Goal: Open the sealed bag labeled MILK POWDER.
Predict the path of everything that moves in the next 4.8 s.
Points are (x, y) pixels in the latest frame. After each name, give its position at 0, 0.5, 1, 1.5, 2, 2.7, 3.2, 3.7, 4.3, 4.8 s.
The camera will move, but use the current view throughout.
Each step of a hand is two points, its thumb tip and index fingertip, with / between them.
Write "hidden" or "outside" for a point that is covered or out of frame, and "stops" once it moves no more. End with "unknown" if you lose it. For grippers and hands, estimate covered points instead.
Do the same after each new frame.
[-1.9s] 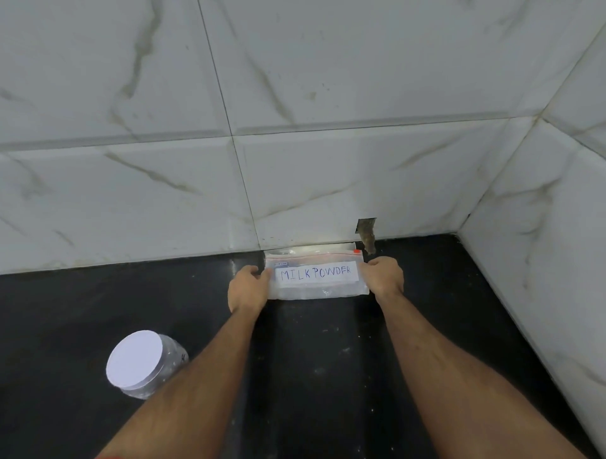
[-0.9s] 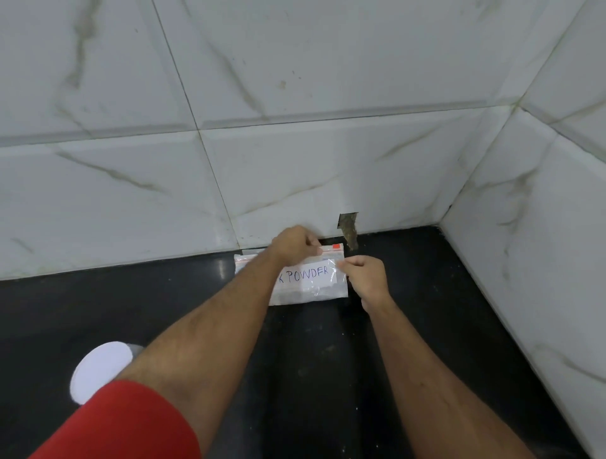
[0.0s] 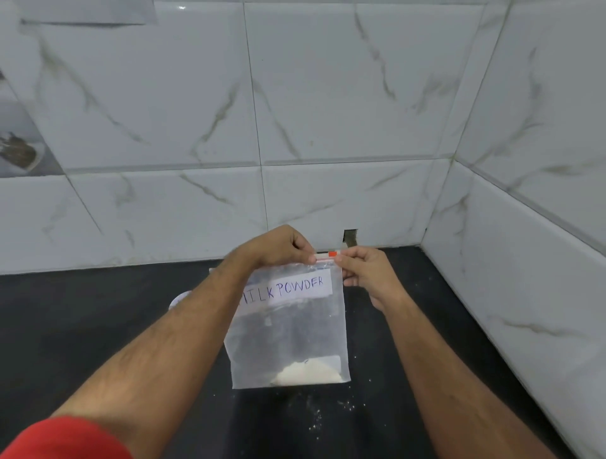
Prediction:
clear zip bag labeled MILK POWDER: (289, 324) (293, 334) (295, 334) (295, 327) (295, 324) (302, 320) (308, 314) (312, 294) (313, 288) (315, 287)
left hand: (314, 260)/(315, 261) (333, 271)/(333, 271) (330, 267)/(327, 271) (311, 264)/(309, 269) (304, 264)/(302, 269) (282, 263)/(279, 267) (260, 264)/(258, 268) (256, 248)/(256, 252) (292, 248)/(298, 271) (291, 262)/(296, 267)
right hand: (334, 258)/(335, 259) (334, 271)/(335, 273) (337, 269)/(336, 275) (329, 265)/(328, 266) (328, 264)/(328, 272) (339, 261)/(339, 269) (347, 260)/(348, 268) (353, 252)/(352, 258) (342, 274)/(335, 278) (325, 268)/(329, 277)

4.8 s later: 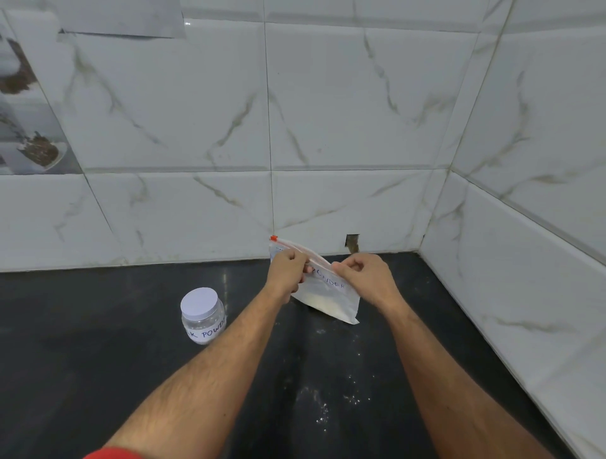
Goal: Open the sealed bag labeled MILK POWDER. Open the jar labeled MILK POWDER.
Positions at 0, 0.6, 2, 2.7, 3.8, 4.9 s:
clear zip bag labeled MILK POWDER: (322, 286) (330, 281) (342, 294) (340, 298) (350, 294) (350, 294)
clear jar labeled MILK POWDER: (205, 324) (205, 324) (205, 324) (205, 324) (185, 321) (226, 330)
round white jar lid: (200, 303) (200, 303) (200, 303) (200, 303) (186, 300) (231, 291)
left hand: (301, 261)/(306, 265) (285, 248)/(275, 259) (315, 266)/(310, 279) (312, 261)/(302, 275) (201, 325)/(191, 304) (257, 285)/(263, 275)
right hand: (335, 265)/(338, 274) (365, 239)/(354, 239) (370, 265)/(365, 269) (336, 243)/(353, 232) (218, 337)/(218, 311) (259, 322)/(264, 316)

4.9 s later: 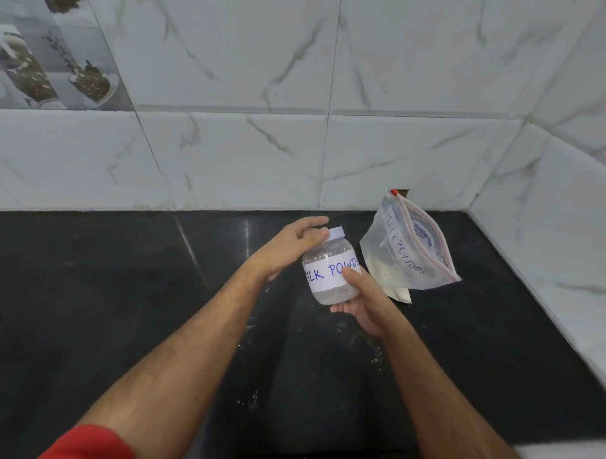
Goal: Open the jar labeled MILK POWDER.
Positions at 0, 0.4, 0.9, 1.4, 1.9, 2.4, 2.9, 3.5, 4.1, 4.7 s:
clear jar labeled MILK POWDER: (331, 272) (354, 276) (343, 274) (328, 293) (319, 296) (314, 295) (317, 291) (319, 290) (316, 292) (323, 287)
round white jar lid: (328, 235) (357, 235) (341, 234) (329, 262) (316, 263) (312, 260) (312, 257) (312, 258) (308, 262) (276, 258)
left hand: (328, 233)/(328, 224) (363, 236)/(368, 224) (357, 241)/(348, 216) (321, 261)/(320, 230) (325, 275)/(317, 235) (331, 280)/(322, 231) (323, 272)/(314, 224) (319, 273)/(310, 222) (314, 286)/(311, 242) (268, 242)/(286, 254)
right hand: (338, 269)/(327, 264) (352, 282)/(342, 268) (323, 287)/(349, 249) (312, 311)/(335, 260) (303, 312)/(327, 261) (299, 311)/(324, 262) (300, 306)/(327, 257) (302, 308)/(327, 260) (299, 314)/(320, 264) (308, 315)/(330, 269)

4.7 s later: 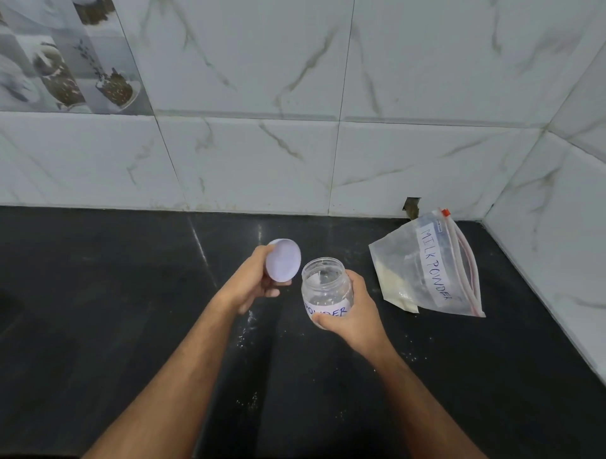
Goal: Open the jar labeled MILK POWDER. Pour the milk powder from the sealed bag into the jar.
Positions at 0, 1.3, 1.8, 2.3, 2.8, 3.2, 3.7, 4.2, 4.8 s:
clear zip bag labeled MILK POWDER: (429, 265) (429, 265) (429, 265) (429, 265) (429, 265) (508, 272) (518, 256) (480, 245) (467, 254)
clear jar labeled MILK POWDER: (327, 292) (323, 301) (307, 299) (315, 299) stops
round white jar lid: (282, 260) (278, 299) (267, 299) stops
left hand: (274, 244)/(291, 257) (282, 297)/(285, 287) (286, 309)/(294, 288) (308, 248)/(312, 238) (433, 263)/(434, 259) (459, 264)/(453, 257) (452, 229)/(429, 217) (391, 221)/(395, 219) (396, 230)/(385, 200)
right hand: (310, 318)/(335, 273) (306, 326)/(331, 289) (295, 326)/(317, 286) (380, 284)/(386, 265) (497, 282)/(496, 273) (472, 286)/(471, 282) (465, 235)/(463, 236) (464, 211)/(451, 208) (446, 219)/(428, 220)

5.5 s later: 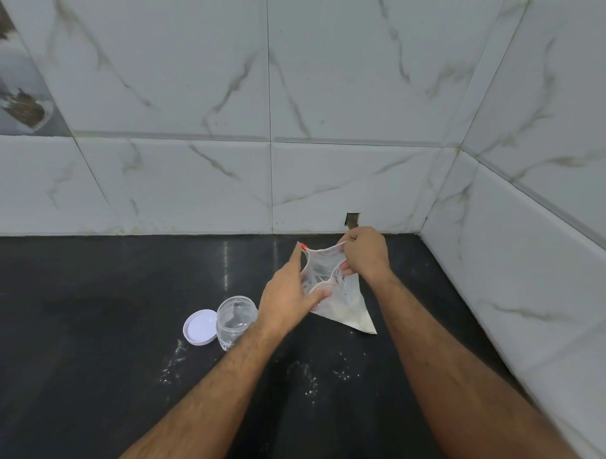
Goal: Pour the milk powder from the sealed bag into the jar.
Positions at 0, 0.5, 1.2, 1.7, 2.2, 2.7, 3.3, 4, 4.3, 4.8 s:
clear zip bag labeled MILK POWDER: (337, 288) (338, 288) (332, 275) (308, 234) (262, 234) (262, 225) (283, 202) (287, 191) (268, 201) (275, 248)
left hand: (333, 289)/(297, 239) (323, 276)/(305, 276) (317, 243)/(309, 250) (283, 195)/(285, 195) (211, 211)/(214, 213) (195, 207)/(192, 213) (248, 148)/(239, 156) (257, 140)/(251, 155) (216, 174)/(204, 186) (223, 267)/(218, 270)
right hand: (355, 244)/(342, 246) (351, 242)/(341, 245) (374, 219)/(371, 228) (348, 238)/(335, 243) (311, 209)/(305, 208) (317, 189)/(311, 193) (329, 228)/(316, 238) (320, 236)/(281, 223) (322, 226)/(305, 215) (339, 228)/(316, 228)

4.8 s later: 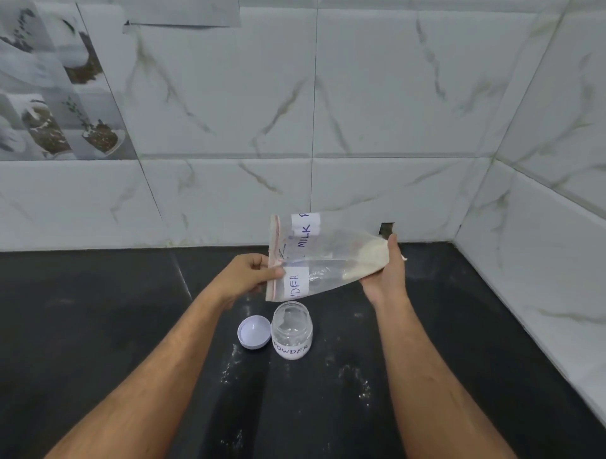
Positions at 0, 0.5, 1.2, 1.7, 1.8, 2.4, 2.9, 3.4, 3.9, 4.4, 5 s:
clear zip bag labeled MILK POWDER: (324, 256) (330, 273) (313, 269) (303, 267) (306, 267) (306, 268) (302, 271) (285, 268) (296, 268) (284, 267) (279, 261)
left hand: (285, 272)/(279, 275) (290, 301)/(279, 308) (286, 308)/(268, 320) (282, 311)/(280, 299) (282, 313)/(279, 309) (281, 311)/(271, 324) (281, 314)/(266, 324) (280, 313)/(283, 314) (278, 311)/(282, 314) (277, 308)/(280, 312) (279, 307)/(283, 308)
right hand: (389, 235)/(364, 235) (389, 235)/(369, 240) (366, 227)/(353, 231) (352, 209)/(337, 219) (380, 214)/(344, 222) (402, 228)/(358, 218) (343, 235)/(351, 226) (320, 243)/(302, 242) (379, 254)/(331, 240) (349, 261)/(311, 256) (319, 263)/(296, 256)

